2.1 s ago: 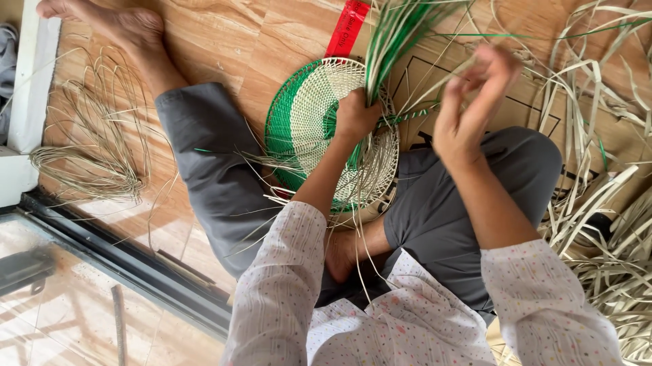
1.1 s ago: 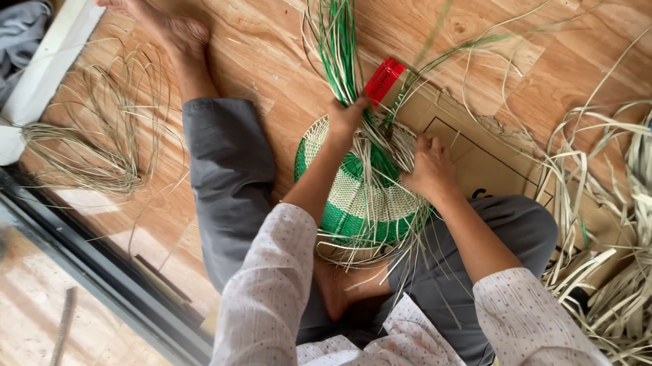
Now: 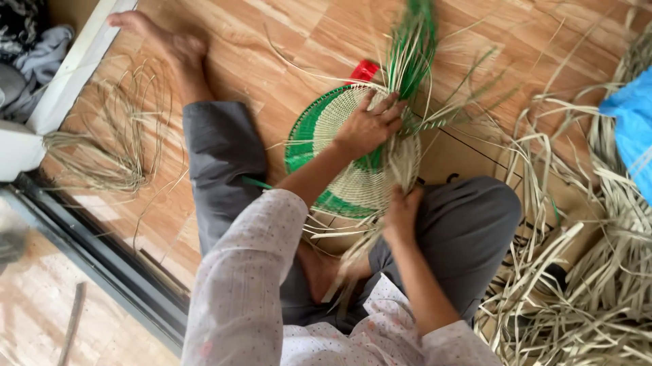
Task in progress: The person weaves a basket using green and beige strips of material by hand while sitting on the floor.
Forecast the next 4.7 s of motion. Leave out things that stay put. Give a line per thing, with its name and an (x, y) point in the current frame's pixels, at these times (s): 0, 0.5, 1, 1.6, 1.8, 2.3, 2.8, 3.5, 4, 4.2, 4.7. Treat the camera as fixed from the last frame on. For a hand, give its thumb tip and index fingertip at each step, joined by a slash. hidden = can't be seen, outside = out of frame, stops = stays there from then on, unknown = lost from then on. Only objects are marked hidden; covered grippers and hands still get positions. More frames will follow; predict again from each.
green and beige woven basket: (351, 153) (334, 156) (334, 153) (334, 154) (333, 153) (334, 160) (373, 189) (362, 185) (366, 181) (362, 170) (372, 174)
left hand: (391, 121)/(399, 118) (354, 142)/(374, 126) (370, 172)/(374, 174) (358, 172)/(364, 175) (358, 170)/(363, 175) (347, 169)/(344, 168) (306, 170)/(312, 162) (301, 174)/(292, 180) (297, 177)/(287, 170) (268, 145)/(263, 141) (293, 176)/(293, 177)
right hand: (395, 184)/(408, 178) (387, 198)/(416, 166) (361, 141)/(355, 141) (366, 145)/(362, 140) (363, 124)/(363, 124) (353, 164)/(350, 160) (371, 180)/(371, 170) (371, 176)/(369, 185) (363, 176)/(379, 190) (362, 177)/(389, 185) (380, 185)/(401, 200)

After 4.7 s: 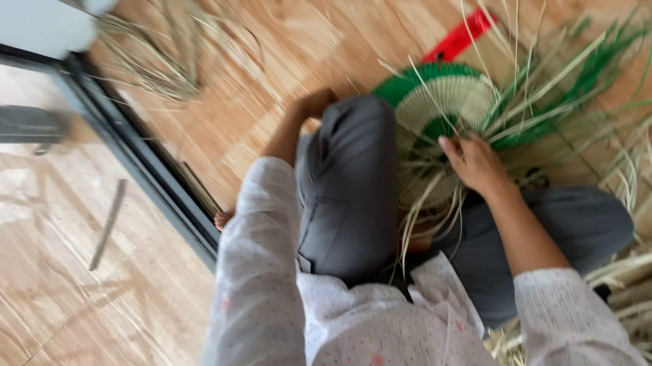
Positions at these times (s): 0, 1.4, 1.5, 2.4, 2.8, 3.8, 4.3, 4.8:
green and beige woven basket: (436, 132) (429, 121) (426, 121) (419, 136) (424, 134) (434, 144) (418, 130) (415, 122)
left hand: (340, 112)/(339, 114) (456, 166)/(454, 168) (455, 164)/(453, 166) (442, 148)/(451, 161) (456, 150)/(457, 154) (469, 188)/(480, 186) (483, 162)/(478, 159) (466, 155)/(466, 143)
right hand: (443, 146)/(456, 167) (465, 173)/(470, 164) (468, 164)/(466, 159) (456, 174)/(462, 166) (463, 177)/(462, 174) (485, 208)/(494, 210) (452, 185)/(476, 173) unknown

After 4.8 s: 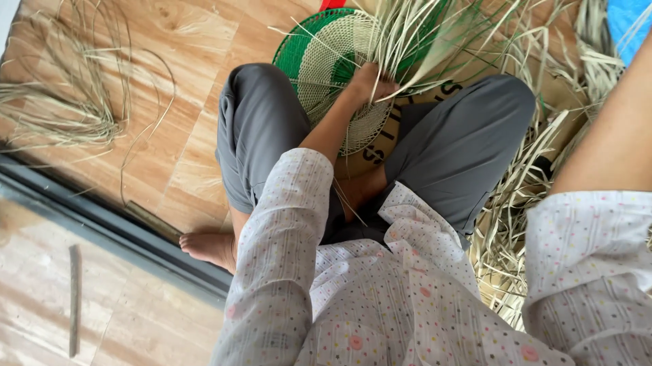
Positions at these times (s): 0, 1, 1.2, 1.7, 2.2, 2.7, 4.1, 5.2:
left hand: (394, 90)/(391, 79) (387, 93)/(389, 88) (387, 91)/(390, 87) (379, 88)/(388, 86) (386, 85)/(390, 80) (386, 83)/(386, 84) (378, 73)/(381, 68) (374, 83)/(379, 77)

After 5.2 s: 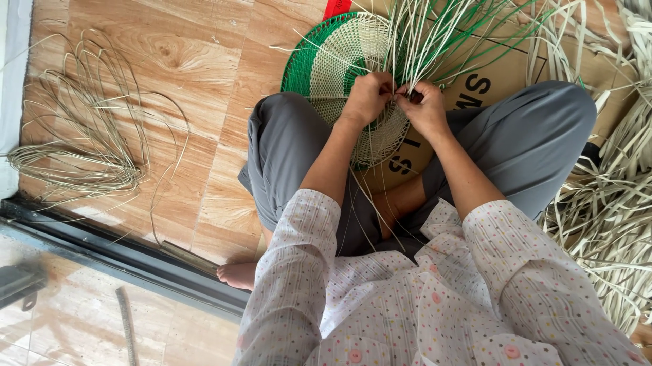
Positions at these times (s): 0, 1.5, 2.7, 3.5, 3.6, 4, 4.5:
left hand: (388, 93)/(393, 87) (384, 141)/(389, 124) (383, 134)/(390, 117) (385, 136)/(395, 116) (381, 134)/(396, 117) (373, 142)/(384, 121) (370, 139)/(384, 124)
right hand: (395, 97)/(396, 92) (393, 107)/(400, 102) (397, 100)/(404, 97) (398, 110)/(402, 103) (395, 111)/(403, 104) stops

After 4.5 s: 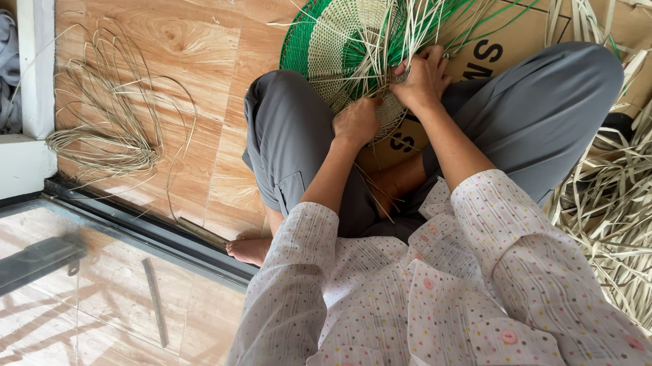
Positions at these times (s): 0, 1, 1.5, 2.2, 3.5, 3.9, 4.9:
left hand: (365, 116)/(382, 100) (364, 112)/(379, 101) (365, 114)/(378, 106) (373, 115)/(383, 104) (391, 117)/(381, 106) (390, 118)/(381, 109) (383, 115)/(383, 110)
right hand: (392, 88)/(400, 78) (393, 86)/(402, 77) (386, 96)/(402, 80) (391, 105)/(401, 99) (411, 77)/(423, 76) (419, 80)/(418, 75) (410, 97)/(413, 94)

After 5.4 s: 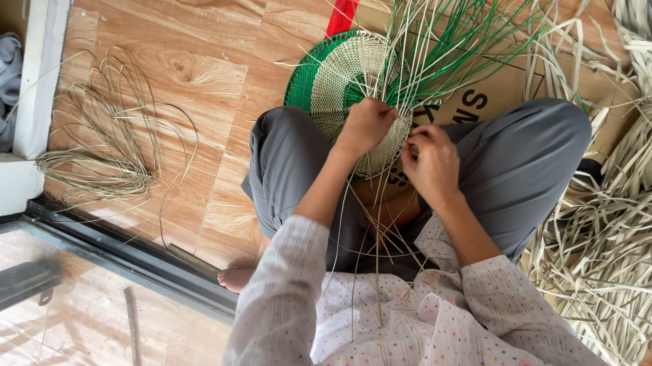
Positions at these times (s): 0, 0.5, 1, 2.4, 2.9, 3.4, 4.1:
left hand: (391, 113)/(390, 113) (393, 116)/(387, 113) (389, 114)/(387, 109) (271, 97)/(272, 97) (259, 161)/(257, 161) (259, 154)/(257, 151) (371, 94)/(377, 97)
right hand: (408, 145)/(410, 145) (384, 161)/(387, 157) (401, 125)/(398, 114) (393, 129)/(388, 118) (393, 136)/(389, 120) (401, 138)/(389, 113) (405, 128)/(409, 119)

